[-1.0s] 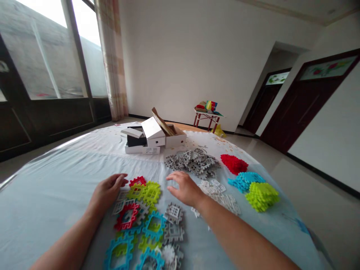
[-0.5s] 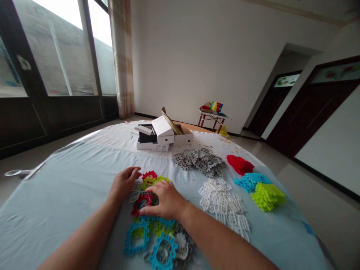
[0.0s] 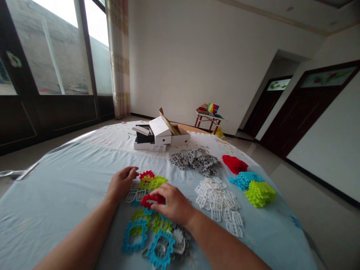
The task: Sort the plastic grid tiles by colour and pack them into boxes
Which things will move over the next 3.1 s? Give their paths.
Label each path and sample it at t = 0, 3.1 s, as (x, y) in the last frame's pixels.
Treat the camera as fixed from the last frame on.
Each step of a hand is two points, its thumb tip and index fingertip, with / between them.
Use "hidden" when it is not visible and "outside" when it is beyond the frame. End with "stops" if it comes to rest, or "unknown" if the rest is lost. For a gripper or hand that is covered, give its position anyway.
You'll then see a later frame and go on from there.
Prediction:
right hand: (151, 209)/(149, 196) (225, 161)/(222, 156)

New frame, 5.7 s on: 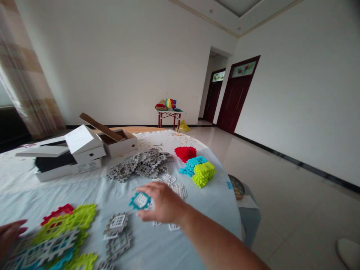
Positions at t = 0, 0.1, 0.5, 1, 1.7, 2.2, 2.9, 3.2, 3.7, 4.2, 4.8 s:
blue square frame tile: (141, 201) (165, 177) (202, 155) hidden hidden hidden hidden hidden hidden hidden hidden
grey frame tile: (116, 224) (116, 224) (116, 224) (116, 224) (116, 224) (92, 252) (108, 234) (114, 228) hidden hidden hidden
grey grid tile: (118, 245) (118, 245) (118, 245) (118, 245) (118, 245) (118, 245) (118, 245) (118, 245) (118, 245) (124, 239) (119, 186)
right hand: (139, 217)/(136, 191) (163, 186)/(162, 168) (201, 158)/(201, 150) (180, 165)/(178, 159) (112, 244)/(108, 240) (96, 268)/(89, 262) (148, 210)/(143, 206) (174, 182)/(171, 180) (181, 176)/(177, 174) (178, 179)/(175, 177) (177, 180)/(173, 180)

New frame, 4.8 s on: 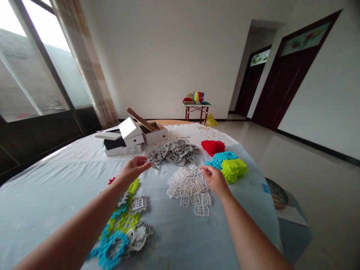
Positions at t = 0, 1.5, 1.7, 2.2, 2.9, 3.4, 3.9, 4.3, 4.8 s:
grey frame tile: (139, 203) (140, 202) (149, 192) (152, 185) (157, 161) hidden hidden hidden hidden
white window insert: (139, 202) (139, 201) (149, 193) (154, 208) (154, 208) (154, 207) (171, 188) hidden hidden
left hand: (152, 163)/(148, 160) (143, 211)/(150, 191) (151, 201)/(155, 183) (153, 186)/(153, 175) (161, 153)/(156, 150) (155, 211)/(157, 200) (177, 189)/(169, 190) (155, 173)/(155, 173) (119, 189)/(119, 187)
right hand: (202, 170)/(199, 169) (199, 174)/(195, 172) (199, 173)/(195, 172) (198, 173)/(195, 172) (199, 172)/(195, 171) (199, 173)/(195, 172) (199, 173)/(196, 171) (199, 173)/(196, 172) (197, 176)/(194, 174)

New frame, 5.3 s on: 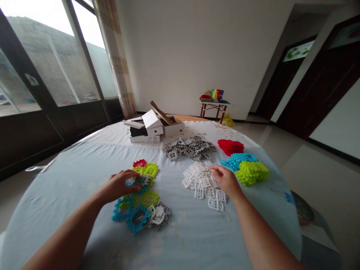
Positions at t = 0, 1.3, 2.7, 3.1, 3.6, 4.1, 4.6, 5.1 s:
grey toothed window tile: (141, 181) (170, 150) hidden hidden hidden hidden hidden hidden
white window insert: (122, 182) (122, 182) (122, 182) (122, 182) (116, 187) (114, 190) (119, 188) (171, 166)
left hand: (141, 187)/(141, 176) (160, 150)/(156, 144) (134, 177)/(133, 175) (134, 177)/(128, 179) (117, 182)/(114, 184) (117, 190)/(121, 185) (122, 189)/(120, 186) (171, 164)/(171, 159)

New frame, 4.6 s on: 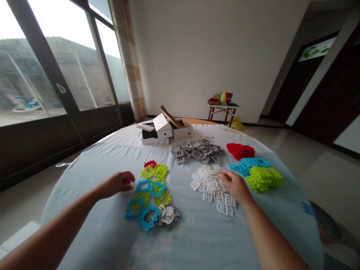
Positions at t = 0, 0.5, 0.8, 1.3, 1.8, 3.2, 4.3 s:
white window insert: (132, 186) (180, 167) (213, 169) hidden hidden hidden hidden
white window insert: hidden hidden hidden (143, 175) (141, 174) (202, 165) hidden
left hand: (135, 187)/(133, 184) (180, 165)/(180, 161) (211, 165)/(209, 159) (148, 159)/(146, 157) (145, 175)/(145, 172) (200, 166)/(199, 161) (148, 168)/(148, 156)
right hand: (221, 175)/(218, 174) (224, 173)/(219, 171) (229, 170)/(225, 169) (227, 172)/(224, 171) (225, 174)/(222, 172) stops

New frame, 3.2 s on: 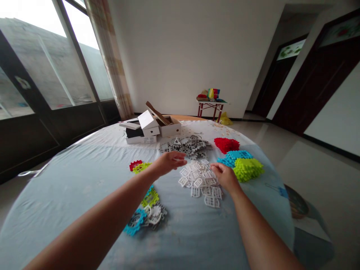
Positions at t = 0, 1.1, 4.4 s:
left hand: (186, 163)/(186, 157) (134, 169)/(134, 156) (121, 164)/(120, 164)
right hand: (213, 167)/(210, 166) (211, 168)/(208, 167) (216, 143)/(210, 142)

